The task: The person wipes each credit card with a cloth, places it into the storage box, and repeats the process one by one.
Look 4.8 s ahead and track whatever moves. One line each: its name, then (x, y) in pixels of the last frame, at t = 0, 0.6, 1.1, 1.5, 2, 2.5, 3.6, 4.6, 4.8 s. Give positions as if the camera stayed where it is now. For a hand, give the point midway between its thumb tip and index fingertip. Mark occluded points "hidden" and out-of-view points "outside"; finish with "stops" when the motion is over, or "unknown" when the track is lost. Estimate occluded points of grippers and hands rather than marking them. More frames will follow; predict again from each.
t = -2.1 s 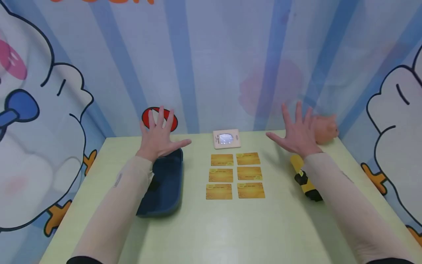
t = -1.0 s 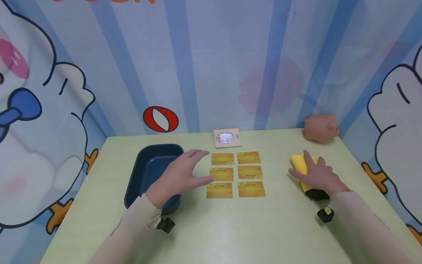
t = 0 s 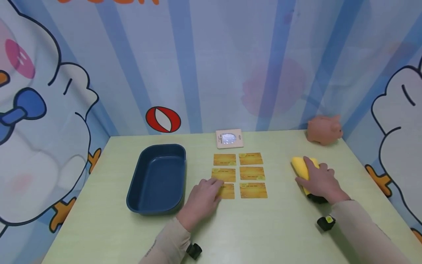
yellow and black cloth: (307, 175) (305, 176) (302, 175) (303, 175) (304, 172) (300, 166) (236, 152) (227, 154) (228, 154)
gold credit card: (224, 191) (224, 193) (225, 194) (225, 194) (224, 194) (227, 188) (225, 163) hidden hidden
left hand: (221, 186) (219, 187) (220, 189) (220, 189) (220, 188) (219, 178) (224, 155) (222, 152) (220, 151)
right hand: (294, 166) (292, 167) (289, 167) (291, 166) (292, 163) (288, 159) (235, 151) (220, 159) (224, 157)

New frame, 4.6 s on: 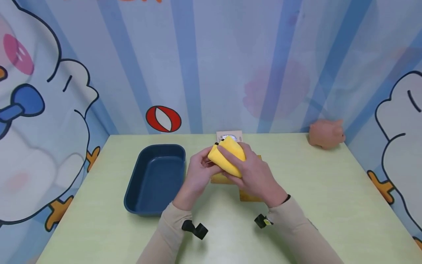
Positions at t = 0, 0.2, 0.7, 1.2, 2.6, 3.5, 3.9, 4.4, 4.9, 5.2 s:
yellow and black cloth: (228, 156) (229, 156) (238, 154) (245, 152) (254, 147) (252, 147) (245, 149) (232, 159) (233, 159) (236, 156)
gold credit card: hidden hidden (220, 156) (221, 155) (228, 155) (230, 159) (230, 158) hidden hidden hidden
left hand: (222, 153) (221, 152) (216, 149) (215, 148) (221, 153) (223, 153) (223, 151) (226, 153) (225, 152) (223, 149)
right hand: (220, 160) (224, 159) (234, 156) (240, 154) (247, 147) (246, 147) (241, 151) (227, 161) (230, 160) (234, 157)

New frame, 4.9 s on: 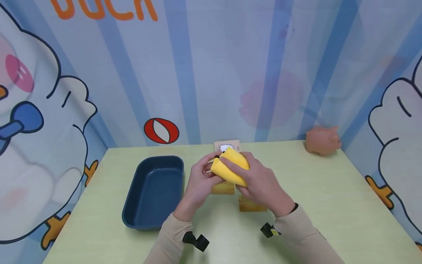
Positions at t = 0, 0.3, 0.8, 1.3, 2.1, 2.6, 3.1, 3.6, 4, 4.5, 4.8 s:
yellow and black cloth: (231, 167) (234, 164) (239, 161) (245, 158) (250, 156) stops
gold credit card: hidden hidden (219, 162) (217, 161) (177, 154) (165, 163) (167, 172) (170, 176) (171, 177) stops
left hand: (223, 161) (221, 158) (215, 156) (209, 155) (172, 149) (163, 156) (168, 166) (169, 166) (171, 166) stops
right hand: (228, 168) (232, 166) (236, 164) (242, 160) (246, 158) stops

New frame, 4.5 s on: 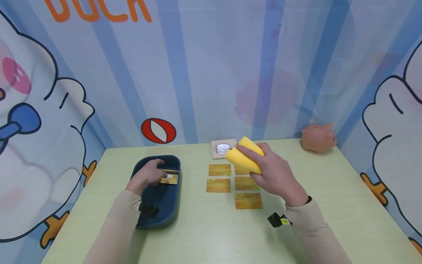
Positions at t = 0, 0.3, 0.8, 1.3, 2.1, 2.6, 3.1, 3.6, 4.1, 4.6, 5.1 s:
left hand: (169, 166) (170, 166) (168, 166) (175, 153) (220, 165) (217, 172) (215, 178) (216, 179) stops

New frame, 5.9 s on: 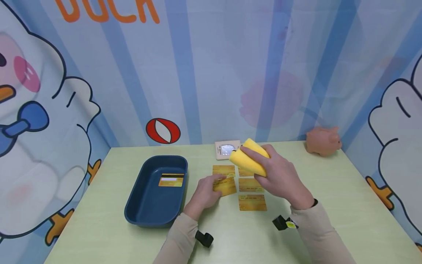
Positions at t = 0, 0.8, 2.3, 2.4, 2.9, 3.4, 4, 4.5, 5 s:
yellow and black cloth: (250, 157) (248, 159) (229, 170) (229, 170) (233, 169) (236, 167) (244, 162) (249, 160) (253, 156)
gold credit card: (224, 186) (226, 172) hidden hidden hidden hidden (223, 164) stops
left hand: (223, 180) (220, 167) (226, 165) (226, 165) (224, 162) (223, 160) (217, 157) stops
right hand: (246, 159) (243, 160) (226, 172) (227, 172) (230, 171) (233, 169) (241, 163) (244, 160) (250, 157)

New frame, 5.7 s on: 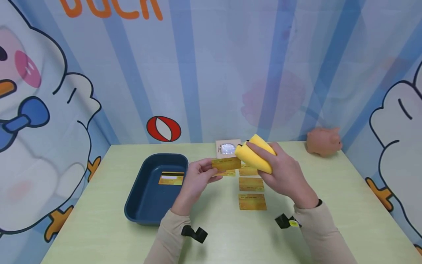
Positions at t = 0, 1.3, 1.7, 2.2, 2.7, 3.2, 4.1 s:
yellow and black cloth: (255, 154) (253, 156) (253, 156) (245, 160) (235, 167) (232, 167) (235, 164)
left hand: (219, 161) (221, 166) (222, 164) (222, 162) (228, 163) (226, 161) (222, 158)
right hand: (251, 154) (249, 156) (248, 156) (241, 160) (232, 168) (225, 169) (228, 165)

